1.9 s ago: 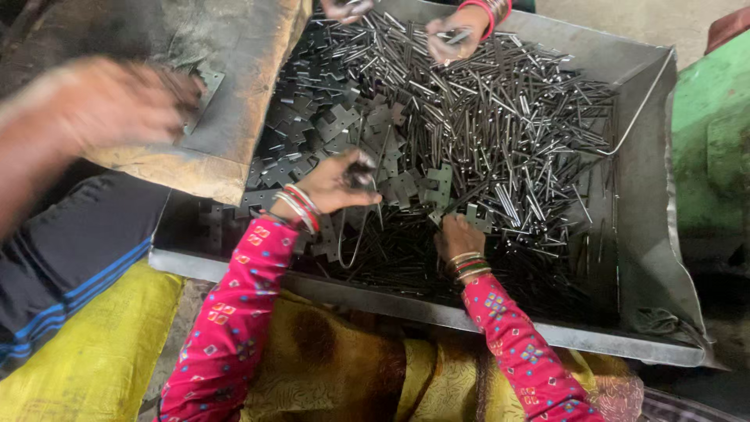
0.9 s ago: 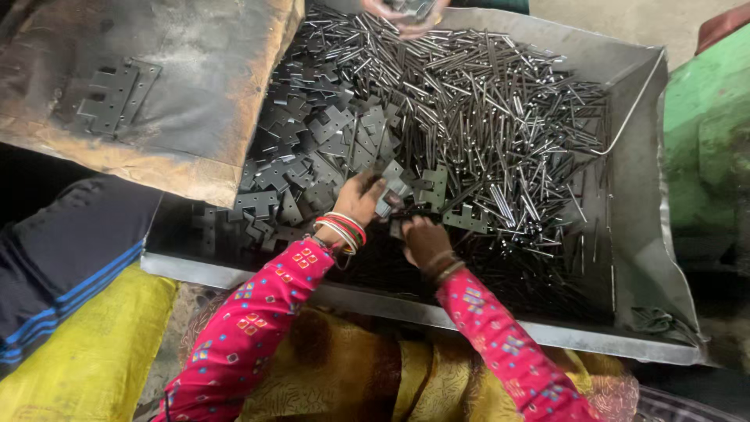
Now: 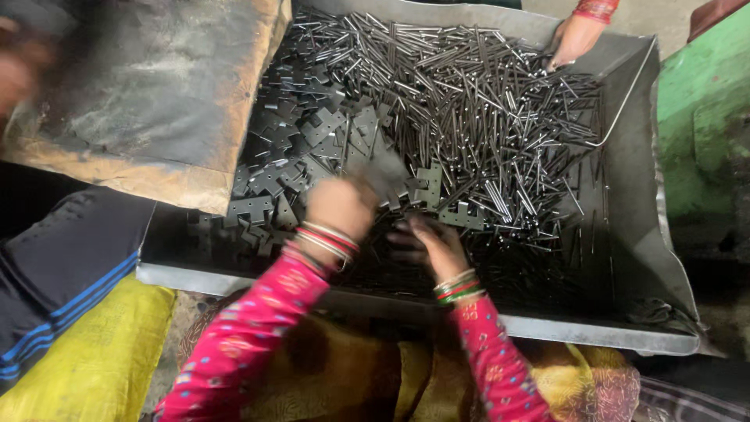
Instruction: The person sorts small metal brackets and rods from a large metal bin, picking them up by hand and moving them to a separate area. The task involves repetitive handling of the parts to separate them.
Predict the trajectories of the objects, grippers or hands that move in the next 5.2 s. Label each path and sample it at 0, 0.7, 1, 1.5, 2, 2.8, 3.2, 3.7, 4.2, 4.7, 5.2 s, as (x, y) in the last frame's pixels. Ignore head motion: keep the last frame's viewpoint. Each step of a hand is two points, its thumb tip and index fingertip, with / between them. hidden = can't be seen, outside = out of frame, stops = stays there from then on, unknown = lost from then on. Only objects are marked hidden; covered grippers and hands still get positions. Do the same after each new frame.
U-shaped hooked wire rake: (355, 166) (355, 166) (355, 166) (355, 166) (355, 166) (355, 166) (355, 166) (472, 154) (669, 199) (615, 178) (634, 278)
notched steel hinge plate: (381, 170) (134, 113) hidden hidden hidden hidden hidden hidden hidden hidden hidden
notched steel hinge plate: (462, 217) (467, 228) (553, 230) (450, 216) (479, 248) hidden hidden hidden hidden hidden hidden
notched steel hinge plate: (427, 186) (427, 186) (425, 182) (384, 183) (398, 167) (158, 94) (139, 117) hidden hidden hidden hidden
left hand: (366, 200)/(358, 204) (334, 147)/(340, 141) (429, 210)/(433, 198) (359, 168)/(365, 156) (395, 191)/(401, 165) (160, 97)/(141, 83) (360, 204)/(348, 195) (363, 183)/(354, 181) (471, 285)/(463, 259) (473, 291)/(451, 279) (477, 295)/(459, 282)
right hand: (422, 230)/(412, 222) (481, 220)/(468, 218) (564, 217)/(561, 201) (447, 225)/(447, 216) (493, 234)/(480, 225) (412, 279)/(421, 264) (412, 277)/(426, 266) (422, 271)/(428, 263) (518, 244)/(546, 237) (555, 206)/(580, 193) (582, 359)/(607, 315)

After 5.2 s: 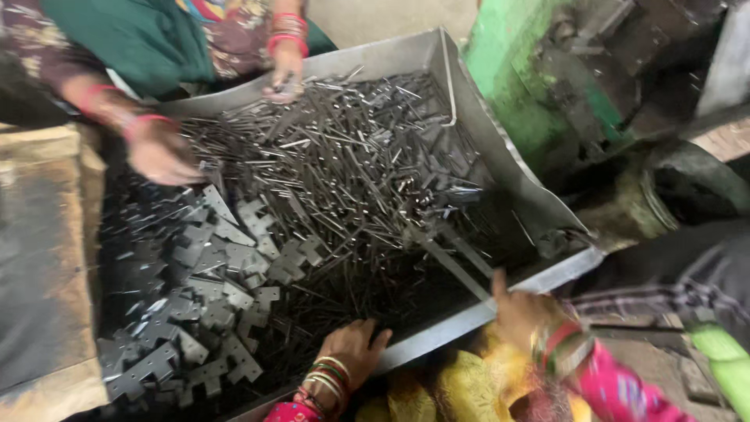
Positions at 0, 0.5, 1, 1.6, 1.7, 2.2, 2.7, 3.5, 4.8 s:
U-shaped hooked wire rake: (457, 264) (462, 195) (453, 309) (447, 190) (453, 191) (454, 182) (477, 187) (500, 238) (191, 264)
left hand: (387, 331)/(372, 325) (384, 329)/(370, 324) (385, 331)/(372, 333) (383, 326)/(369, 319) (383, 326)/(370, 319) (381, 328)/(369, 324) (381, 328)/(370, 321) (383, 323)/(374, 319) (234, 283)/(241, 276)
right hand: (506, 327)/(505, 273) (473, 235)/(476, 220) (519, 353)/(504, 322) (450, 202)/(455, 180) (480, 201)/(479, 188) (463, 199)/(465, 183) (500, 195)/(508, 177) (532, 268)/(528, 266) (453, 214)/(457, 206)

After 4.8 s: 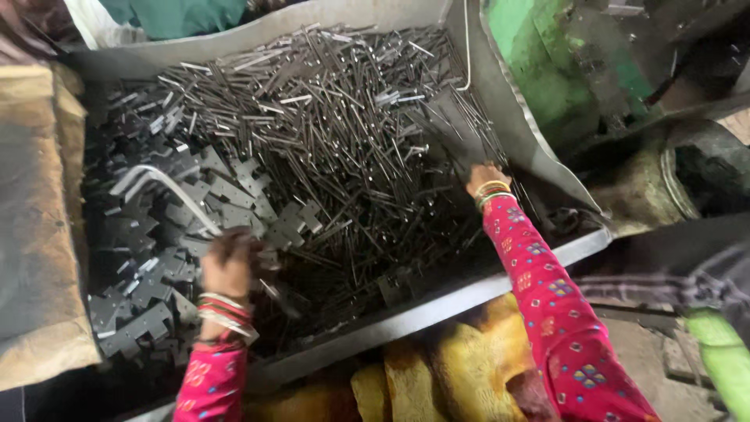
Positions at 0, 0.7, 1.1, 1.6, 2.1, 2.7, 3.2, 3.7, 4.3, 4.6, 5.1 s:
U-shaped hooked wire rake: (199, 217) (159, 220) (161, 267) stops
notched steel hinge plate: hidden (455, 177) (456, 188) (398, 235) (432, 231) hidden hidden hidden hidden hidden hidden
notched steel hinge plate: (298, 223) (298, 223) (295, 220) (291, 226) (264, 233) (207, 226) outside outside outside outside hidden
notched steel hinge plate: hidden hidden hidden hidden hidden hidden (395, 277) (415, 229) (431, 200) (354, 246) hidden
notched steel hinge plate: hidden hidden hidden hidden hidden hidden hidden (305, 238) (238, 222) (345, 259) (126, 192)
left hand: (243, 239)/(249, 232) (182, 244)/(153, 239) (305, 238)/(281, 222) (300, 233)/(283, 224) (249, 245)/(251, 215) (208, 243)/(211, 228) (106, 243)/(84, 245) (301, 249)/(299, 241) (208, 215)/(221, 216) (348, 265)/(333, 241) (97, 245)/(103, 224)
right hand: (471, 183)/(475, 174) (446, 186)/(458, 173) (467, 161)/(473, 154) (387, 245)/(390, 228) (433, 202)/(428, 198) (384, 288)/(374, 260) (399, 271)/(399, 257) (414, 237)/(397, 226) (412, 196)/(414, 192) (359, 239)/(349, 233) (386, 262)/(384, 254)

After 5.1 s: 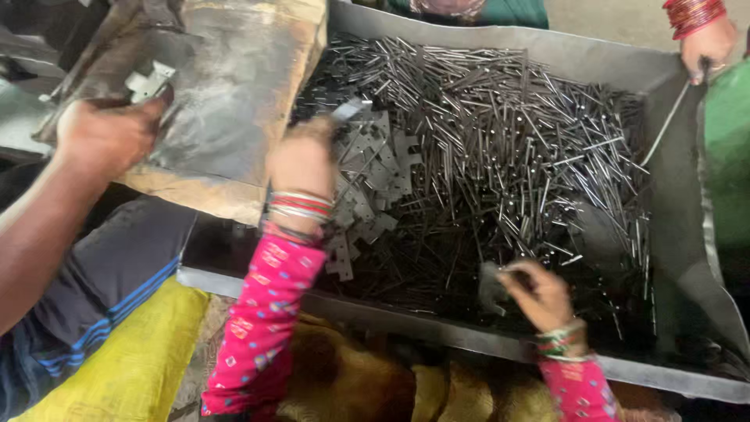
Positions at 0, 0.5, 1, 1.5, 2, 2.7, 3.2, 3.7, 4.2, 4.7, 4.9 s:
U-shaped hooked wire rake: (349, 176) (349, 176) (349, 176) (349, 176) (349, 176) (349, 176) (349, 176) (349, 176) (383, 158) (611, 291) (599, 269)
notched steel hinge plate: (346, 114) (197, 125) (197, 125) (197, 125) (197, 125) hidden hidden hidden hidden hidden hidden
notched steel hinge plate: (492, 285) (520, 260) (527, 239) (543, 253) (478, 276) hidden hidden hidden hidden hidden hidden
notched steel hinge plate: hidden hidden (417, 210) (399, 172) (477, 232) (183, 116) (183, 116) (183, 116) hidden hidden hidden
left hand: (316, 143)/(329, 129) (348, 159)/(348, 151) (418, 221)/(414, 209) (405, 158)/(410, 157) (467, 239)/(470, 222) (261, 112)/(262, 100) (300, 137)/(293, 133) (334, 196)/(325, 178) (351, 198)/(335, 191) (502, 324)/(507, 250) (488, 279)/(500, 235)
right hand: (505, 279)/(506, 272) (558, 271)/(559, 253) (511, 235)/(514, 228) (550, 240)/(537, 233) (496, 271)/(493, 256) (536, 216)/(550, 210) (522, 305)/(539, 291) (529, 297)/(540, 295) (541, 292)/(551, 293) (543, 258)/(530, 258) (571, 269)/(558, 261)

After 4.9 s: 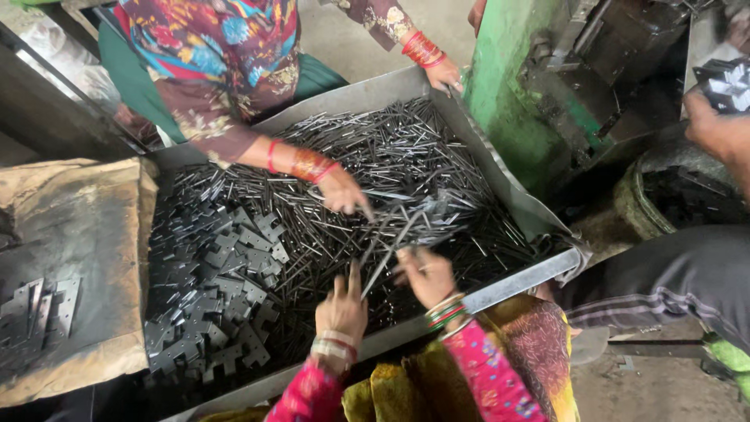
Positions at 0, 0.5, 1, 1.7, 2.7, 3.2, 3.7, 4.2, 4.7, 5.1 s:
U-shaped hooked wire rake: (384, 252) (381, 243) (342, 299) (374, 304) (315, 275) (297, 308) (200, 275) (209, 296) (168, 292) (228, 307)
left hand: (363, 300)/(350, 261) (360, 260)/(356, 243) (296, 345)/(310, 302) (333, 325)/(352, 287) (304, 327)/(305, 314) (294, 331)/(304, 324) (145, 404)/(147, 404) (129, 406)/(115, 401) (142, 401)/(104, 399) (138, 404)/(94, 399)
right hand: (404, 257)/(400, 255) (448, 263)/(462, 266) (445, 266)/(460, 273) (449, 262)/(461, 271) (437, 265)/(455, 259) (332, 345)/(318, 335) (232, 294)/(235, 270) (266, 303)/(252, 282) (207, 300)/(199, 279) (294, 305)/(274, 285)

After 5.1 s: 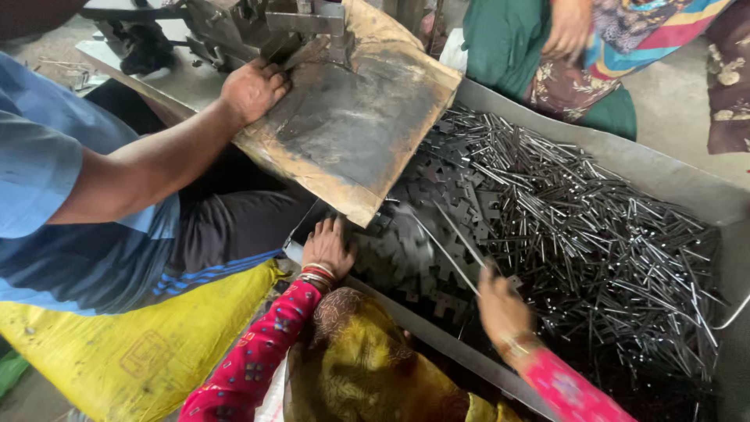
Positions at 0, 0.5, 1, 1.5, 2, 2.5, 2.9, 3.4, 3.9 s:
U-shaped hooked wire rake: (451, 246) (391, 227) (464, 276) (409, 270) (401, 241) (470, 275) (390, 254) (452, 283) (455, 310)
left hand: (353, 244)/(335, 212) (349, 239)/(335, 209) (349, 236)/(338, 208) (348, 234)/(336, 206) (348, 232)/(336, 208) (347, 232)/(336, 211) (347, 230)/(338, 211) (352, 232)/(341, 222) (352, 230)/(342, 226)
right hand: (489, 295)/(491, 266) (414, 254)/(413, 226) (521, 324)/(513, 288) (472, 311)/(448, 271) (441, 266)/(431, 240) (528, 311)/(511, 272) (418, 274)/(399, 241) (516, 312)/(492, 281) (509, 337)/(491, 301)

